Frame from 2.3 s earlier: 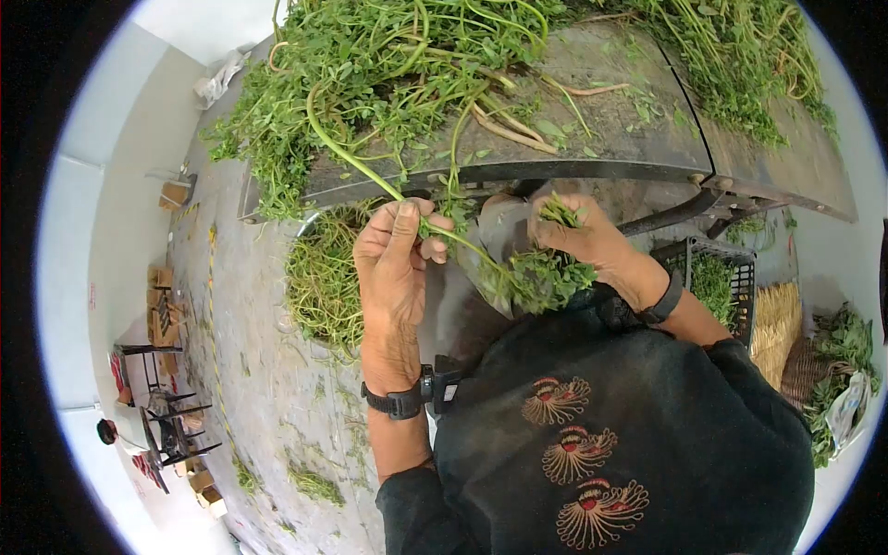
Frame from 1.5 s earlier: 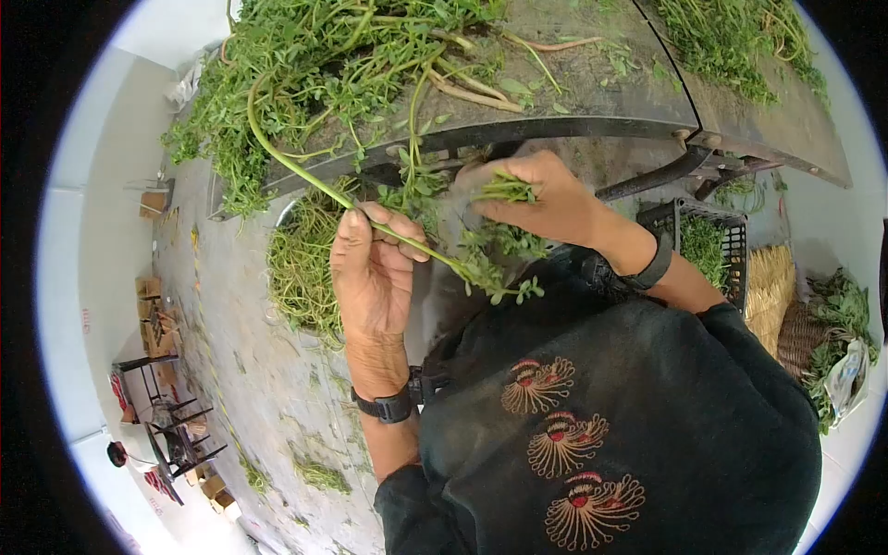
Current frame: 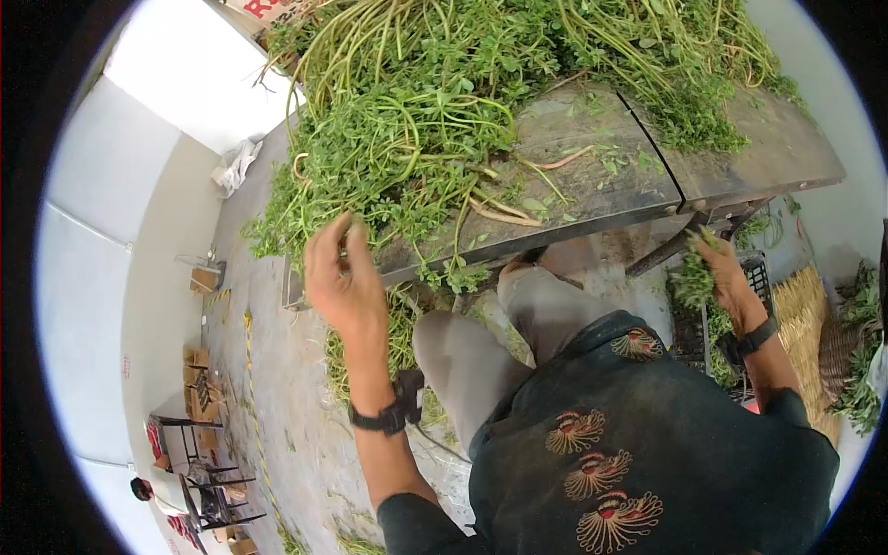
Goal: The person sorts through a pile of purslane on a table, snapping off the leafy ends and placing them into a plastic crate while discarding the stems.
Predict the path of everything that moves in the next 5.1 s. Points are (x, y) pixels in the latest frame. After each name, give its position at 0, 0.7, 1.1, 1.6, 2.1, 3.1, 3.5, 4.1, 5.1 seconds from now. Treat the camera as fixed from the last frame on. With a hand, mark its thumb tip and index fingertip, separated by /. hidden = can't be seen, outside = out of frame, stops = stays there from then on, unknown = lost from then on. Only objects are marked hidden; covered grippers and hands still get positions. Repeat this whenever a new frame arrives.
branched purslane stalk: hidden hidden hidden hidden (332, 286) (394, 299) (400, 292) (400, 288) (403, 296)
left hand: (358, 233)/(342, 214) (352, 175)/(341, 159) unknown
right hand: (696, 238)/(687, 239) (767, 291)/(775, 290) unknown

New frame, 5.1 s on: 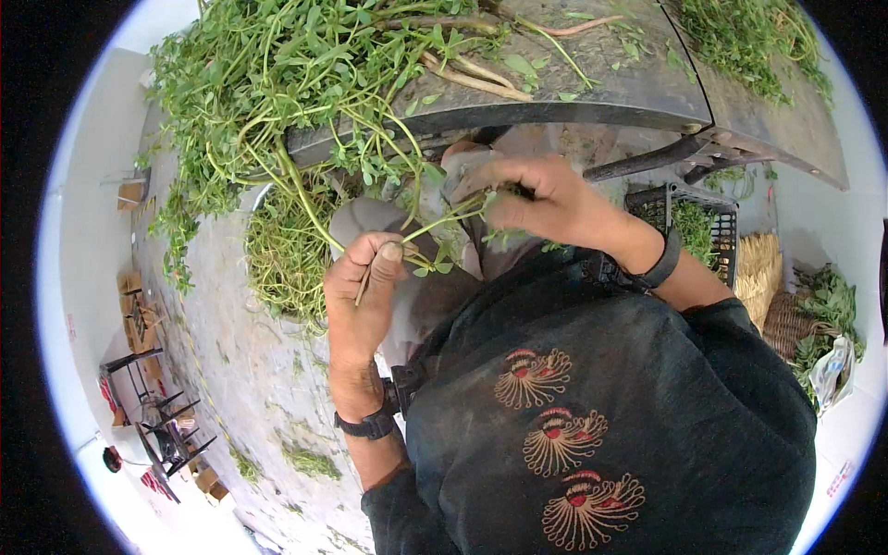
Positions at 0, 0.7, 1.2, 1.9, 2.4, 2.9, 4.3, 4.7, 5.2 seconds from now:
branched purslane stalk: (301, 191) (297, 189) (292, 175) (307, 209) (297, 200) (303, 169) (288, 182) stops
bunch of leafy purslane tips: hidden (509, 295) (664, 196) (535, 191) hidden hidden (464, 293) (516, 346) (493, 228)
left hand: (398, 245)/(407, 248) (449, 259)/(445, 258) (414, 180)/(390, 159) (407, 282)/(405, 268) (386, 287)/(366, 256) (379, 319)/(373, 327) (395, 296)/(387, 266) (399, 387)/(403, 385) (339, 270)/(328, 242)
right hand: (481, 211)/(474, 200) (494, 308)/(509, 289) (679, 164)/(664, 201) (492, 199)/(482, 184) (369, 101)/(321, 90) outside (401, 289)/(438, 302) (508, 366)/(522, 343) (450, 201)/(458, 221)

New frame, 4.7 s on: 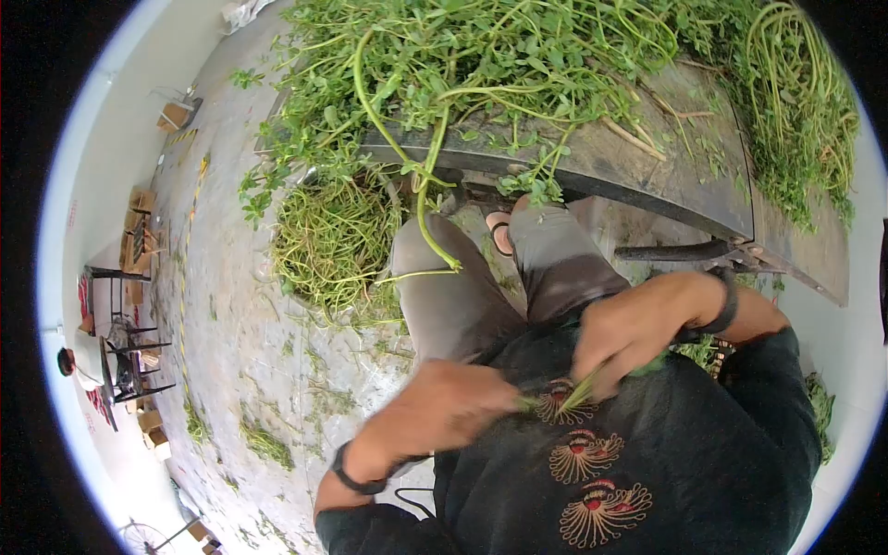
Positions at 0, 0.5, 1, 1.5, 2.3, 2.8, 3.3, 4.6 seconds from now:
branched purslane stalk: (426, 173) (426, 173) (426, 173) (430, 170) (445, 146) (436, 185) (435, 177) (432, 177)
bunch of leafy purslane tips: (610, 375) (607, 282) (604, 297) (568, 323) (693, 237) (660, 264) (730, 253) (647, 320)
left hand: (484, 395)/(492, 394) (411, 273)/(409, 243) (522, 267)/(522, 237) (525, 267)/(521, 270) (511, 183)/(507, 172) (561, 270)/(555, 257) (587, 298)/(580, 292) (599, 325)/(610, 302)
right hand: (607, 388)/(610, 374) (585, 251)/(576, 268) (564, 266)/(559, 294) (567, 349)/(572, 327) (647, 249)/(652, 226) (626, 262)/(629, 222) (748, 224)/(731, 232) (647, 264)/(631, 285)

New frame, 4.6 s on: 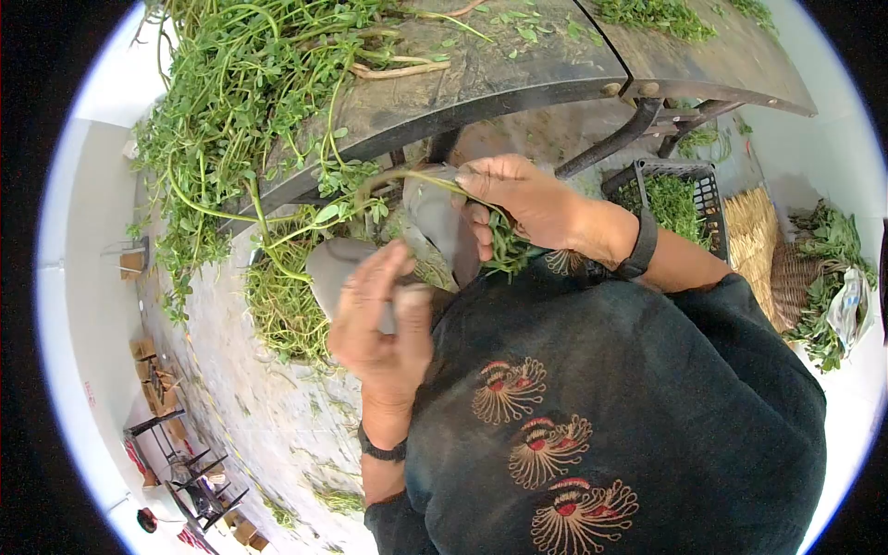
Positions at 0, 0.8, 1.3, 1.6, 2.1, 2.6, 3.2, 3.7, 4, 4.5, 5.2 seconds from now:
branched purslane stalk: (264, 225) (264, 225) (264, 225) (264, 225) (264, 225) (264, 225) (272, 227) (312, 218) (325, 204) (306, 222) (305, 205)
bunch of leafy purslane tips: (504, 239) (440, 261) (498, 355) (459, 240) (429, 294) (425, 257) (427, 236) (466, 204) (447, 236) (439, 257) (454, 278)
short brownish purslane branch: (405, 173) (355, 252) (407, 260) (321, 249) (295, 275) hidden hidden hidden hidden hidden hidden
left hand: (420, 277)/(412, 249) (373, 247)/(389, 236) (396, 298)/(419, 318) (323, 264)/(351, 275) (299, 285)/(337, 287) (221, 309)/(244, 303) (272, 235)/(290, 242) (343, 268)/(360, 267) (366, 252)/(381, 251) (331, 252)/(348, 249) (326, 253)/(347, 251)
right hand: (460, 181)/(461, 213) (413, 241)/(433, 251) (466, 365)/(479, 339) (413, 240)/(436, 264) (399, 318)/(414, 308) (407, 276)/(415, 284) (407, 256)/(422, 262) (396, 210)/(402, 208) (398, 254)/(399, 251) (408, 262)/(417, 249) (411, 281)/(437, 281)

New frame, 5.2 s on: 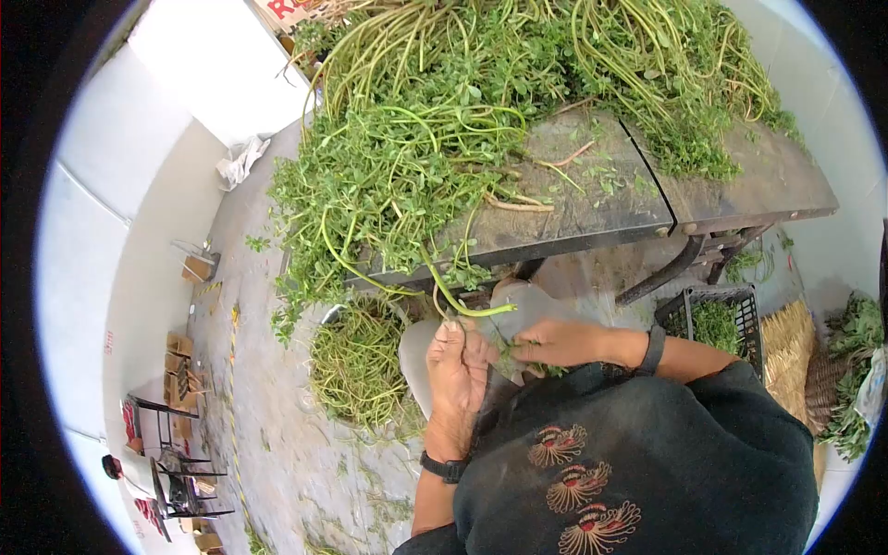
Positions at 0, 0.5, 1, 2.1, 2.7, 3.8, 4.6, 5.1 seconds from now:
branched purslane stalk: (440, 284) (406, 281) stops
bunch of leafy purslane tips: (538, 361) (590, 239) (593, 191) (521, 227) (512, 291) (537, 267) (578, 224) (581, 228)
thick arched purslane stalk: (413, 122) (413, 122) (413, 122) (463, 169) (485, 193) (472, 194) (437, 158) (440, 159)
left hand: (454, 322)/(469, 325) (374, 323)/(372, 324) (331, 140)/(331, 124) (492, 260)/(478, 229) (493, 239)/(499, 236) (482, 229)/(493, 229) (423, 216)/(438, 212) (435, 173)/(442, 172)
right hand: (510, 356)/(523, 362) (571, 224)/(573, 247) (584, 177)/(587, 202) (497, 203)/(494, 224) (494, 274)/(504, 277) (513, 245)/(512, 267) (573, 182)/(569, 211) (567, 199)/(557, 211)

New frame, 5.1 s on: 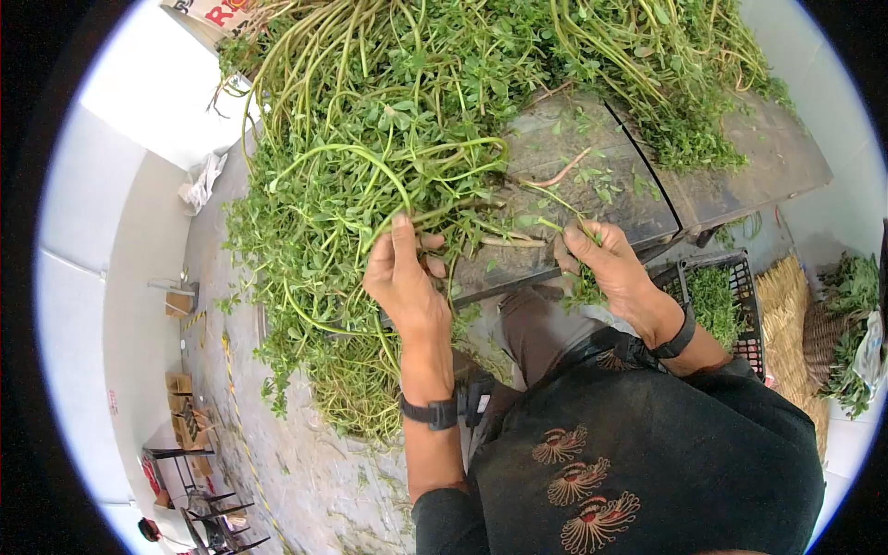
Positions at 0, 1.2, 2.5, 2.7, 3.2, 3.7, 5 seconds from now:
bunch of leafy purslane tips: (584, 266) (479, 379) (542, 386) (577, 293) (508, 381) (557, 345) (521, 383)
thick arched purslane stalk: (405, 201) (405, 369) (403, 368) (401, 363) (423, 366) (392, 377) (385, 399)
left hand: (401, 222)/(410, 214) (388, 405)/(409, 392) (397, 393)/(432, 415) (389, 398)/(423, 415) (418, 396)/(449, 409) (382, 406)/(415, 420) (469, 398)/(470, 384)
right hand: (567, 234)/(553, 245) (477, 384)/(467, 369) (516, 375)/(522, 370) (552, 256)/(544, 283) (497, 411)/(493, 389) (534, 356)/(521, 342) (499, 396)/(503, 377)

